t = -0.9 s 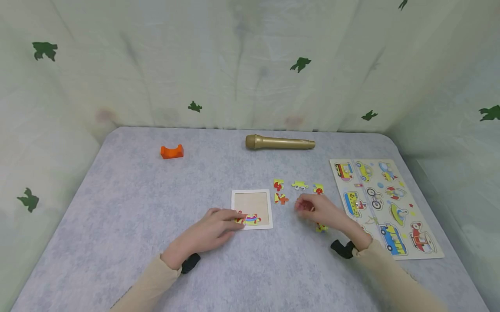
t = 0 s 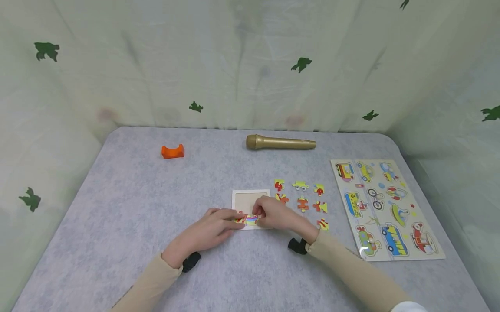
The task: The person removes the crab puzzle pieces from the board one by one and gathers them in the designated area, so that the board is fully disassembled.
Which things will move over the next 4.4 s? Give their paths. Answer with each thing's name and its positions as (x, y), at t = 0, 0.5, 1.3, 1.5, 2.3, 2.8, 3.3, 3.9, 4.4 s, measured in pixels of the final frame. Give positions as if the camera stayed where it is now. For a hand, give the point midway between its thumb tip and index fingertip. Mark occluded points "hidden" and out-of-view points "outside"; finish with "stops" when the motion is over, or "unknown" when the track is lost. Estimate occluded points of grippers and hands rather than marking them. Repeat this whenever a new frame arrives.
crab puzzle edge piece with rainbow stripes: (252, 220) (254, 220) (299, 221) (301, 222) stops
yellow crab puzzle corner piece with red legs: (240, 219) (240, 219) (240, 219) (240, 219) (240, 219) (240, 219) (241, 219) (246, 217) (280, 215)
right hand: (250, 218) (252, 216) (295, 217) (297, 218) (290, 210) (254, 214) (237, 216) (243, 210) (274, 208)

